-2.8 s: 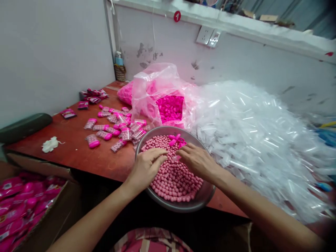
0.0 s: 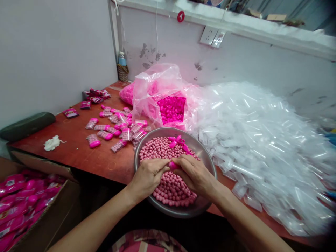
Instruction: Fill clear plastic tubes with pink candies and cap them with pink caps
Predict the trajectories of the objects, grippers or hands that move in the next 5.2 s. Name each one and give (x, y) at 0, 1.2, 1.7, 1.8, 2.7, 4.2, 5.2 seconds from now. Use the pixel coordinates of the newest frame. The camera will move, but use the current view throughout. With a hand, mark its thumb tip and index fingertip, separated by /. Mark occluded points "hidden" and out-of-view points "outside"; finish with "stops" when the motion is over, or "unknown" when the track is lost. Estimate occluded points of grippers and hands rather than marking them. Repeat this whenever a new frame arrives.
clear plastic tube: (167, 167) (162, 165) (124, 151) (117, 148) stops
clear plastic tube: hidden hidden hidden hidden (206, 153) (173, 158) (171, 157)
clear plastic tube: hidden hidden hidden hidden (204, 155) (169, 140) (169, 140)
left hand: (169, 168)/(178, 163) (169, 163)/(174, 157) (154, 125)/(149, 114) (165, 136)/(163, 128) (178, 155)/(177, 145) (171, 160)/(177, 156) (173, 159)/(175, 155)
right hand: (175, 169)/(171, 167) (172, 159)/(165, 162) (231, 164)/(228, 162) (232, 169)/(225, 165) (213, 148)/(212, 147) (178, 162)/(177, 150) (184, 150)/(187, 147)

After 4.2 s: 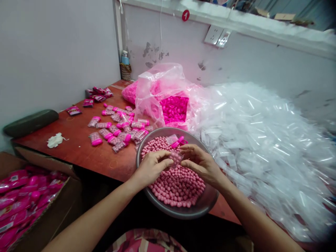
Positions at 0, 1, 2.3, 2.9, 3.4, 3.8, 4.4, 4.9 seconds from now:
clear plastic tube: (175, 158) (174, 158) (168, 160) (170, 166) (148, 162) (133, 159) stops
pink cap: hidden (187, 146) (177, 153) (178, 165) hidden hidden hidden hidden
clear plastic tube: (172, 139) (172, 139) (172, 139) (172, 139) (172, 139) (172, 140) (166, 149) (167, 154)
left hand: (174, 161)/(180, 156) (175, 160)/(177, 156) (170, 156)/(175, 150) (171, 164)/(179, 159) (151, 128)/(149, 114) (160, 148)/(165, 144) (164, 150)/(167, 144) (164, 155)/(168, 151)
right hand: (181, 163)/(180, 150) (187, 150)/(190, 148) (190, 165)/(187, 150) (179, 163)/(172, 164) (182, 146)/(179, 144) (175, 139)/(176, 137) (169, 151)/(170, 146) (171, 156)/(167, 152)

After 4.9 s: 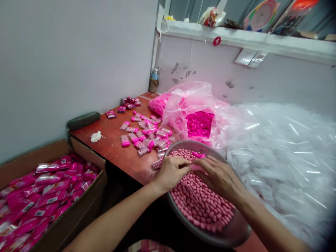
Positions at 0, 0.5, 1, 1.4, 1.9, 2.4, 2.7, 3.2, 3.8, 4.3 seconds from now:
clear plastic tube: (193, 167) (195, 168) (196, 169) (195, 173) (189, 160) (194, 166) (192, 168) (194, 169) (193, 165) (193, 166)
pink cap: hidden hidden hidden hidden (192, 162) (200, 158) (196, 165) (201, 168) (194, 178) (204, 169)
left hand: (192, 167)/(196, 165) (181, 156)/(187, 151) (197, 172)/(202, 172) (197, 175)/(201, 173) (196, 164)/(194, 158) (194, 168)/(198, 164) (197, 172)/(203, 166) (194, 171)/(199, 166) (196, 166)/(197, 163) (193, 167)/(197, 164)
right hand: (198, 169)/(193, 165) (188, 179)/(186, 181) (202, 176)/(201, 167) (206, 182)/(203, 178) (202, 163)/(195, 160) (205, 163)/(203, 154) (204, 171)/(200, 163) (208, 173)/(207, 167) (204, 169)/(200, 161) (212, 170)/(209, 157)

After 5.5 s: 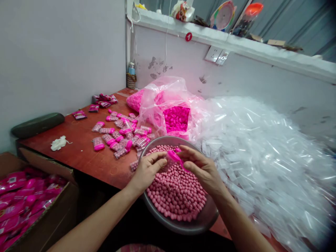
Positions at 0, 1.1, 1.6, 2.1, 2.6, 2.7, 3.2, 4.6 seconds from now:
clear plastic tube: (167, 161) (167, 161) (120, 152) stops
pink cap: (174, 156) (174, 158) (127, 146) stops
clear plastic tube: hidden hidden hidden hidden (194, 183) (192, 183) (175, 182) (162, 175)
clear plastic tube: hidden hidden hidden hidden (189, 181) (188, 180) (173, 152) (173, 152)
left hand: (167, 160)/(170, 154) (166, 158)/(170, 152) (168, 155)/(168, 148) (182, 169)/(182, 161) (193, 183)/(196, 179) (189, 184)/(192, 184) (171, 153)/(170, 139) (160, 152)/(163, 145)
right hand: (184, 163)/(180, 149) (181, 154)/(174, 157) (223, 181)/(220, 179) (231, 183)/(225, 178) (204, 183)/(200, 177) (201, 183)/(198, 180) (184, 177)/(178, 170) (169, 170)/(167, 166)

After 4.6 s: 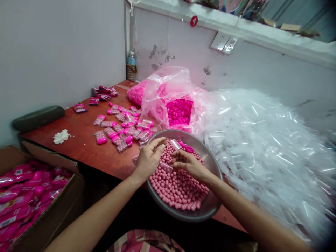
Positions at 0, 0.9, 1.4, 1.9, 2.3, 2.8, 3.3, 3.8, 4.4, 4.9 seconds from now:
clear plastic tube: (166, 167) (169, 161) (186, 162) (184, 167) (185, 171) (179, 159) (180, 155) (179, 160) (177, 166) (182, 168)
pink cap: (187, 148) (187, 148) (187, 148) (187, 148) (187, 148) (189, 147) (189, 153) (185, 155) (182, 165) (190, 167)
left hand: (164, 145)/(167, 138) (161, 143)/(163, 136) (185, 166)/(188, 168) (183, 170)/(190, 165) (185, 174)/(190, 177) (182, 158)/(183, 156) (183, 159)/(184, 154) (181, 164)/(185, 159) (180, 167)/(186, 164) (183, 167)/(188, 160)
right hand: (173, 162)/(171, 158) (170, 162)/(169, 162) (193, 164)/(187, 154) (189, 174)/(186, 163) (188, 178)/(185, 173) (192, 152)/(190, 146) (192, 155)/(186, 148) (191, 158)/(186, 149) (187, 169)/(180, 162) (201, 162)/(188, 158)

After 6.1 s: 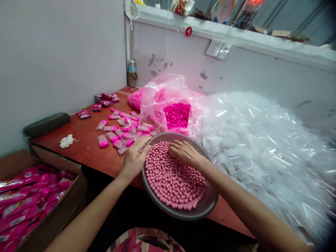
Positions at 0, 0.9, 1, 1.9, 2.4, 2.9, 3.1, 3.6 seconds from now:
clear plastic tube: (172, 149) (175, 157) (178, 155) (179, 161) (177, 160) (176, 159) (177, 160) (171, 156)
handful of pink caps: hidden hidden hidden hidden (178, 119) (185, 119) (190, 139) (182, 160)
left hand: (147, 145)/(149, 136) (155, 147)/(156, 139) (178, 158)/(178, 149) (179, 161)/(180, 159) unknown
right hand: (175, 152)/(170, 152) (176, 161)/(177, 157) (178, 160)/(180, 156) (185, 128)/(183, 126) (172, 122)/(173, 119) (185, 113)/(184, 109) (189, 127)/(186, 121) (193, 154)/(185, 151)

